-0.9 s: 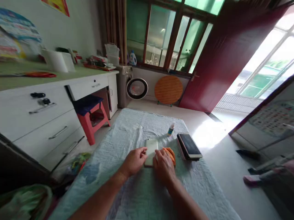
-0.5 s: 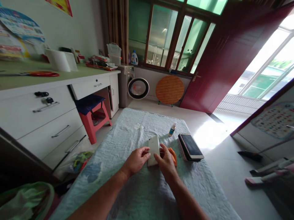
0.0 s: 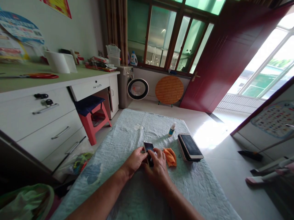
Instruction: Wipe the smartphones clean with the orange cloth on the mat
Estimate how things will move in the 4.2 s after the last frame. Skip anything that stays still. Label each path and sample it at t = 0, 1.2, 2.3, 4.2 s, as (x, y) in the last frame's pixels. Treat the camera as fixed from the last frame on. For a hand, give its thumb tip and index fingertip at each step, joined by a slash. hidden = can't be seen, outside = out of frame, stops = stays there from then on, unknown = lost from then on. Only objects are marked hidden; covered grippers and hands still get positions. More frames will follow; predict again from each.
white smartphone: (150, 153) (189, 140) (189, 144) (192, 142)
left hand: (153, 151)/(152, 149) (152, 152)/(151, 150) (153, 151)/(153, 149) (197, 147)/(187, 144)
right hand: (147, 165)/(147, 151) (187, 146)/(194, 137) (194, 142)/(194, 141) (197, 147)/(193, 147)

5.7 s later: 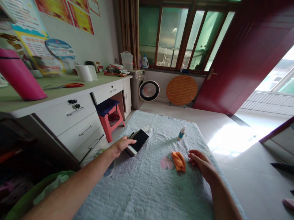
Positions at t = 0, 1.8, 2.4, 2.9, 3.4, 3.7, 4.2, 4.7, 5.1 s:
white smartphone: (138, 141) (132, 139) (131, 137) (130, 139) (131, 138) (130, 137) stops
stack of smartphones: (135, 145) (129, 144) (129, 143) (128, 144) (127, 144) (126, 143) (127, 142) (130, 140) (130, 140)
left hand: (138, 141)/(134, 140) (127, 137)/(130, 133) (126, 133)/(130, 130) (123, 134)/(127, 131) (125, 133)/(129, 130) (124, 132)/(128, 130) (135, 144)/(125, 129) (133, 143)/(124, 133) (132, 142)/(123, 135)
right hand: (190, 153)/(189, 153) (129, 144)/(138, 133) (132, 140)/(140, 131) (142, 135)/(144, 132) (140, 127)/(140, 125) (140, 128)/(142, 126) (146, 134)/(149, 128) (177, 152)/(175, 145) (174, 156)/(175, 150)

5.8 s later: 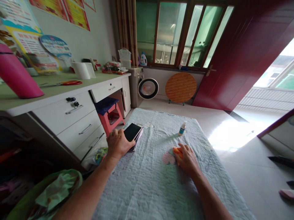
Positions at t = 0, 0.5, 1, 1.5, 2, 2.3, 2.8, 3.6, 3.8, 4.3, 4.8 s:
white smartphone: (131, 133) (153, 143) (160, 147) (162, 147) stops
orange cloth: (177, 152) (178, 155) (178, 153) (172, 150) (171, 154) (169, 153) (168, 154) (167, 153) (167, 152) (168, 154) (161, 147)
left hand: (132, 139)/(123, 131) (153, 151)/(147, 140) (162, 154)/(153, 145) (165, 153)/(165, 143) (168, 155)/(169, 152) (166, 150)/(166, 148) (167, 152)/(164, 149) (165, 149)/(164, 148) (163, 148)/(161, 144) (165, 151)/(163, 151) (161, 147)/(162, 146)
right hand: (176, 152)/(177, 145) (182, 149)/(182, 147) (180, 148)/(179, 150) (174, 149)/(173, 148) (174, 150)/(172, 149) (173, 148)/(170, 152) (172, 152)/(170, 149) (169, 156)/(167, 152) (171, 153)/(171, 153) (170, 153)/(168, 150) (169, 149)/(168, 153)

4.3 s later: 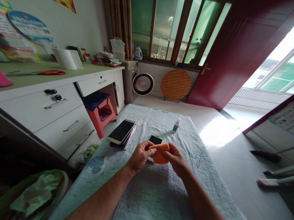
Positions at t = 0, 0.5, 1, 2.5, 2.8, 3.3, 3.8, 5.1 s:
orange cloth: (160, 153) (153, 146) (161, 149) (159, 144) (157, 146) (157, 145) (155, 149) (159, 137)
left hand: (157, 149)/(155, 150) (153, 145)/(155, 144) (156, 148)/(157, 145) (153, 163)/(153, 148) (152, 161)/(152, 149) (152, 162)/(152, 149) (154, 160)/(152, 148) (155, 162)/(156, 151)
right hand: (162, 151)/(161, 148) (162, 147)/(161, 151) (162, 150)/(159, 146) (159, 150)/(156, 144) (157, 151)/(154, 144) (162, 153)/(154, 144) (159, 156)/(151, 150) (162, 140)/(157, 139)

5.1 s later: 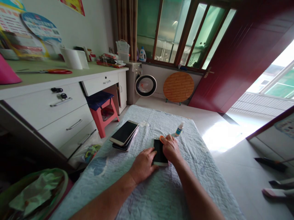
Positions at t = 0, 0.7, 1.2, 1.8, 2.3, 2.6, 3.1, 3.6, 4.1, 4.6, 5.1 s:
orange cloth: (162, 139) (164, 138) (156, 138) (162, 141) (160, 140) (157, 139) (158, 161) (161, 144) (156, 138) (166, 140) hidden
right hand: (165, 143)/(160, 142) (168, 143)/(163, 141) (156, 142)/(155, 141) (163, 142)/(160, 145) (161, 141)/(158, 142) (158, 141)/(155, 142) (161, 161)/(156, 166) (162, 145)/(159, 148) (157, 141)/(154, 141) (168, 142)/(165, 144) unknown

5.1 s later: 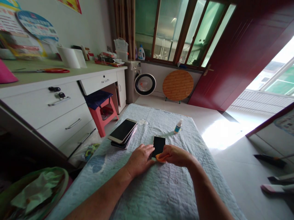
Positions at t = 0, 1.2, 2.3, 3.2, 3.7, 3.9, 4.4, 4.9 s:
orange cloth: hidden (164, 159) (154, 158) (163, 159) (154, 157) (160, 160) (163, 148) (161, 140)
left hand: (156, 161)/(156, 150) (154, 162)/(156, 149) (157, 160)/(155, 143) (154, 161)/(156, 150) stops

